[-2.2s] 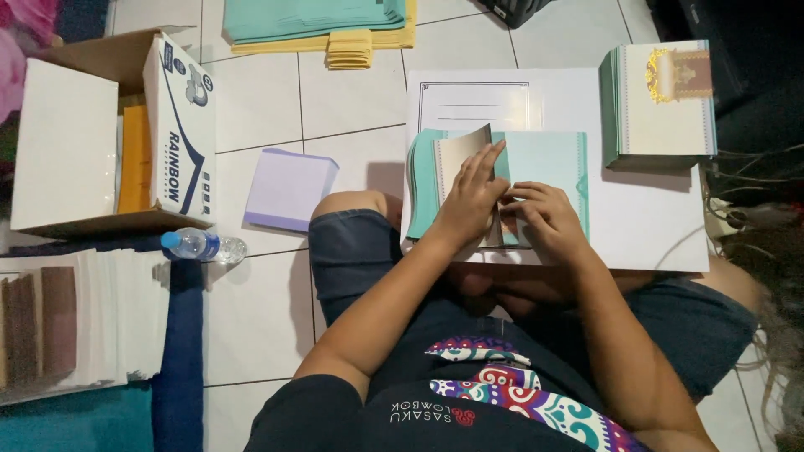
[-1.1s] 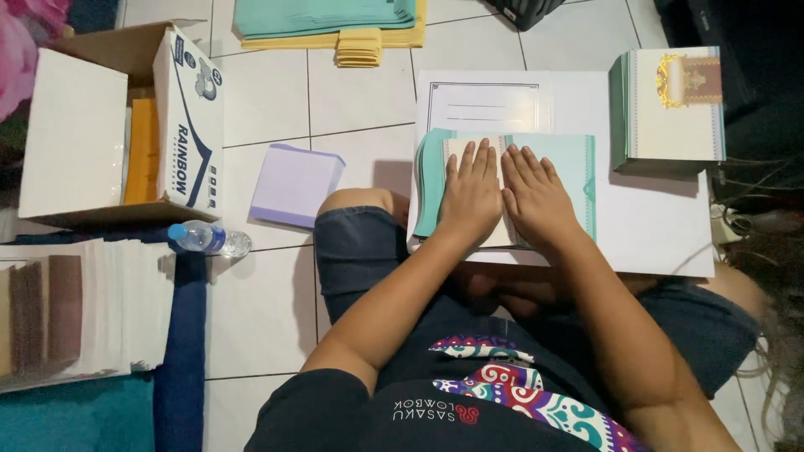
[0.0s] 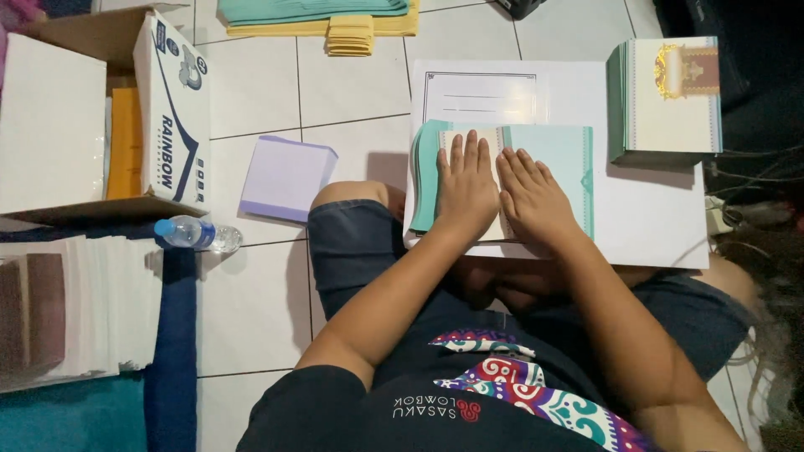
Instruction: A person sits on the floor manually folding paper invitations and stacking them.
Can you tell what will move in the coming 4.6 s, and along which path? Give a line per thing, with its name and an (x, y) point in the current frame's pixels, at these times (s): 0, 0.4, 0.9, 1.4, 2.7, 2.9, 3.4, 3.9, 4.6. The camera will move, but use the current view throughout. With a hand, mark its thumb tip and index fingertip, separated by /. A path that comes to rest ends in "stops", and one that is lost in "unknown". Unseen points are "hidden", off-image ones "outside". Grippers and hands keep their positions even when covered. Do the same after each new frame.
cream and teal invitation card: (476, 183) (478, 182) (479, 187) (486, 185) (674, 112) (687, 112) stops
cream and teal invitation card: hidden hidden hidden hidden (515, 193) (515, 193) (514, 196) (506, 194) (486, 194)
left hand: (486, 181)/(483, 142) (496, 157)/(492, 126) (515, 226)/(505, 180) (481, 231)/(515, 211) (542, 207)/(545, 173) (527, 199)/(524, 168) (523, 202)/(524, 172) (520, 202)/(526, 175) (502, 182)/(508, 152)
right hand: (501, 193)/(500, 157) (508, 188)/(510, 154) (508, 180)/(508, 146) (562, 218)/(533, 175) (713, 146)/(725, 137) (719, 150)/(744, 138) (574, 225)/(602, 208) (557, 247)/(521, 210) (526, 249)/(515, 213)

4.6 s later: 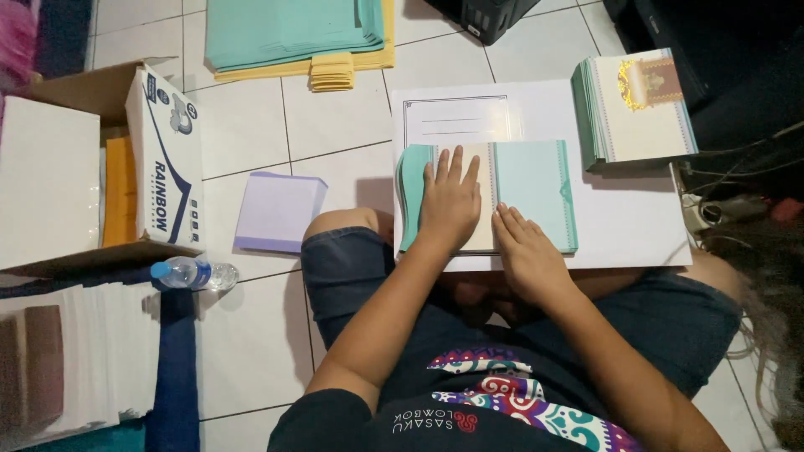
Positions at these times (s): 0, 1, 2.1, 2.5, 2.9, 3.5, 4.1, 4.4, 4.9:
cream and teal invitation card: (462, 198) (460, 199) (457, 203) (474, 186) (477, 193) (463, 205) stops
left hand: (476, 186)/(479, 158) (474, 187)/(475, 159) (480, 226)/(513, 200) (474, 163)/(483, 154) (450, 186)/(424, 149) (484, 194)/(473, 155) (471, 192)/(469, 162) stops
right hand: (504, 248)/(491, 215) (493, 178)/(485, 149) (563, 199)/(570, 168) (582, 194)/(545, 179) (521, 219)/(525, 190) (512, 222)/(492, 201) (493, 207)/(479, 176) (500, 232)/(485, 199) (498, 230)/(487, 200)

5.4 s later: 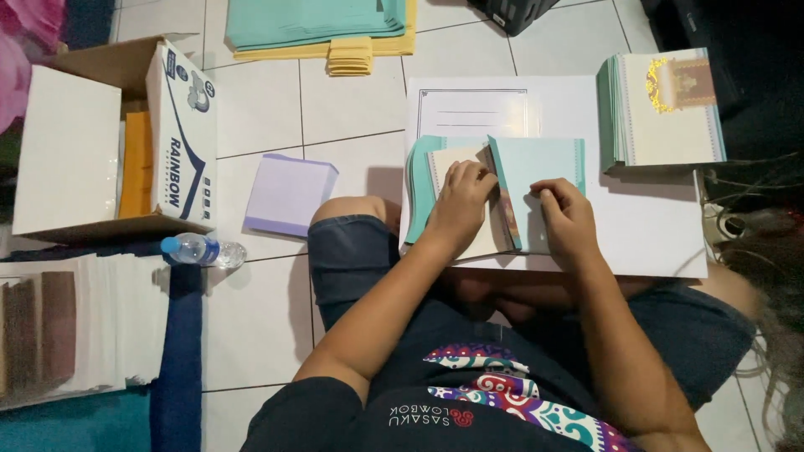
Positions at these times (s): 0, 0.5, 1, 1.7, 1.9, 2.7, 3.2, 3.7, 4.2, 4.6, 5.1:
cream and teal invitation card: (474, 198) (478, 199) (478, 197) (469, 200) (468, 199) (470, 201) (473, 199) (469, 201) (470, 201) (469, 201) (561, 225)
left hand: (481, 185)/(492, 188) (495, 194)/(507, 183) (489, 191)/(503, 191) (488, 188)/(486, 163) (485, 184)/(481, 154) (476, 182)/(470, 150) (478, 182)/(463, 149) (478, 183)/(466, 151) (490, 253)/(463, 211) (465, 259)/(466, 215) (528, 214)/(552, 212)
right hand: (545, 191)/(528, 189) (538, 193)/(525, 190) (543, 191)/(526, 191) (500, 229)/(498, 197) (501, 226)/(491, 193) (489, 197)/(487, 161) (486, 184)/(484, 149) (495, 224)/(493, 187) (481, 184)/(479, 151) (495, 231)/(497, 196) (575, 238)/(602, 202)

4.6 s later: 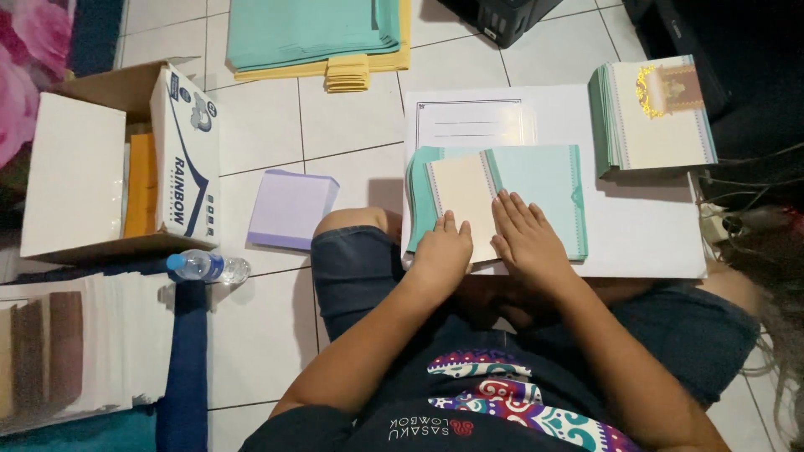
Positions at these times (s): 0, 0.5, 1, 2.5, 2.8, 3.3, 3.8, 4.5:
cream and teal invitation card: (467, 207) (561, 225) (696, 93) (652, 120) stops
stack of unfolded teal invitation sheets: (513, 201) (513, 201) (513, 201) (513, 201) (513, 201) (513, 201) (499, 211) (494, 209)
left hand: (466, 264)/(464, 222) (520, 219)/(544, 216) (614, 135)/(583, 103) (518, 240)/(520, 207) (506, 231)/(503, 201) (508, 233)/(503, 201) (439, 204)/(418, 180) (422, 197)/(405, 180)
right hand: (493, 236)/(494, 202) (570, 240)/(594, 204) (722, 124)/(752, 96) (556, 221)/(575, 206) (564, 222)/(575, 208) (562, 226)/(576, 215) (556, 233)/(590, 208) (555, 229)/(572, 212)

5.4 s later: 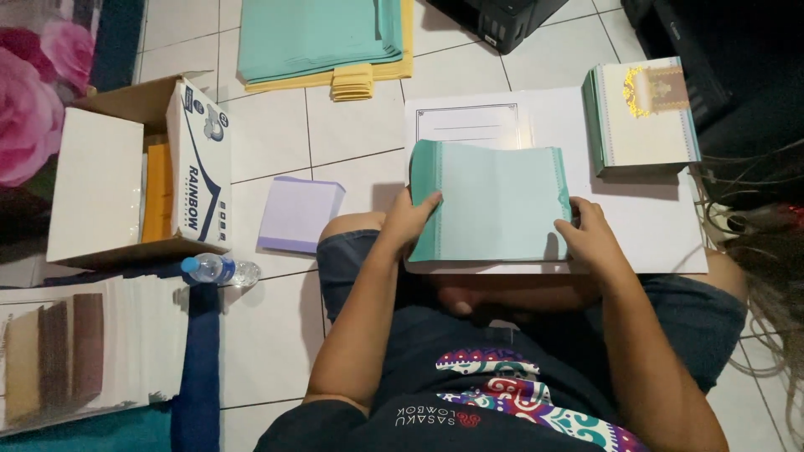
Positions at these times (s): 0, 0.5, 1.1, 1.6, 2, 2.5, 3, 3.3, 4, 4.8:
stack of unfolded teal invitation sheets: (490, 203) (534, 190) (529, 192) (507, 207) (498, 203) (492, 198) (490, 196) stops
left hand: (437, 194)/(427, 194) (446, 204)/(447, 195) (453, 193)/(450, 199) (446, 199)/(433, 198) (444, 197)/(429, 196) (437, 197)/(415, 191) (516, 211)/(509, 182) (505, 206)/(507, 177) stops
right hand: (560, 224)/(575, 201) (606, 215)/(603, 200) (591, 222)/(594, 208) (592, 214)/(581, 209) (575, 199)/(573, 204) (564, 205)/(568, 201) (554, 208)/(560, 203) (563, 203)/(579, 188) (555, 213)/(585, 196) (573, 203)/(593, 166)

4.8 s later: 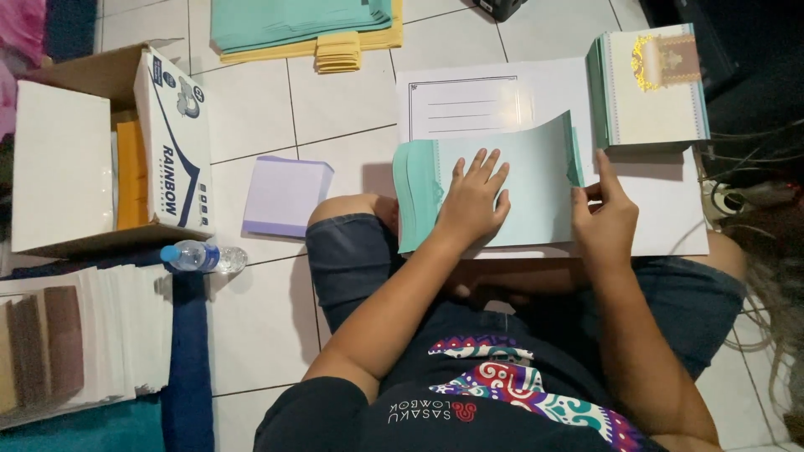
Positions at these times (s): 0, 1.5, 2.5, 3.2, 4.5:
cream and teal invitation card: (496, 185) (465, 193) (469, 197) (468, 204) (475, 195)
left hand: (503, 192)/(508, 165) (480, 179)/(488, 148) (483, 182)/(490, 149) (485, 223)/(524, 202) (509, 187)/(489, 146)
right hand: (578, 191)/(601, 152) (505, 207)/(505, 173) (500, 182)/(504, 148) (583, 177)/(580, 148) (529, 188)/(505, 176)

